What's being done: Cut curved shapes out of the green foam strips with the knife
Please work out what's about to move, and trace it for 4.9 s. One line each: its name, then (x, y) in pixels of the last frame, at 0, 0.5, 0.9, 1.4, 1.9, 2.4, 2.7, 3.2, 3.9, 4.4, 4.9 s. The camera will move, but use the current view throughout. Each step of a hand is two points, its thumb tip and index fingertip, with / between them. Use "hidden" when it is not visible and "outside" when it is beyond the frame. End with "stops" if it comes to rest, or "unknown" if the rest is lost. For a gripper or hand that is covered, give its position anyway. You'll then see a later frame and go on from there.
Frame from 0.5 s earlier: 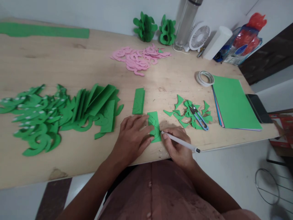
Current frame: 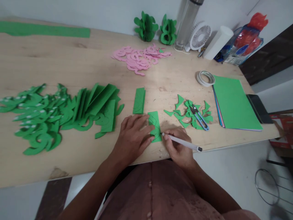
white pen with black end: (182, 142) (180, 147) (179, 147) (179, 147) (180, 147) (180, 146) (181, 146) (182, 145) (177, 154) (173, 155) (170, 156)
right hand: (166, 135)/(164, 137) (163, 141)/(160, 143) (162, 141)/(160, 143) (162, 141)/(160, 143) (162, 141)/(160, 143) (164, 140)/(161, 142) (165, 139)/(162, 142) (166, 138)/(163, 139) (164, 140)/(158, 133) (162, 140)/(156, 133) (160, 138)/(154, 131)

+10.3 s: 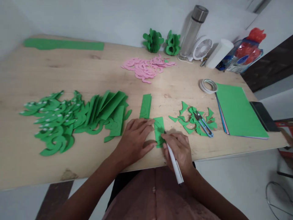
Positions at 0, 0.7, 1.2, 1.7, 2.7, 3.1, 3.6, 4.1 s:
white pen with black end: (174, 163) (175, 163) (175, 163) (184, 139) (174, 128) stops
right hand: (166, 143)/(160, 137) (166, 143)/(161, 137) (166, 143)/(160, 136) (168, 132)/(164, 129) (159, 126)/(157, 125) stops

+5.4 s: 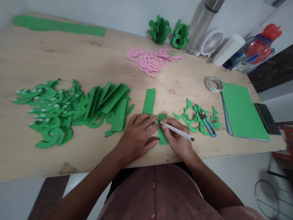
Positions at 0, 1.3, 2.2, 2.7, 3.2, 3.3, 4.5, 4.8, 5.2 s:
white pen with black end: (178, 131) (180, 135) (182, 137) (179, 140) (179, 139) (178, 140) (181, 129) stops

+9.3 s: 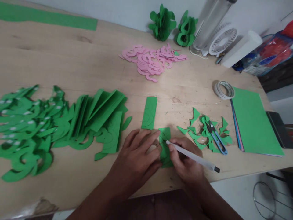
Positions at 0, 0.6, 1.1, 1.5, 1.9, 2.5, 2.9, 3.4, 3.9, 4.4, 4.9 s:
white pen with black end: (193, 156) (193, 157) (193, 158) (193, 157) (190, 156) (194, 179) (189, 184) (193, 170) (190, 169) (188, 168) (190, 170)
right hand: (172, 145)/(169, 146) (172, 145)/(169, 146) (172, 146)/(170, 148) (172, 146)/(170, 148) (169, 147)/(166, 149) (175, 160)/(168, 152) (174, 162)/(167, 153) (173, 159)/(171, 155) (170, 158)/(168, 156) (170, 157)/(168, 156) (172, 158)/(169, 158)

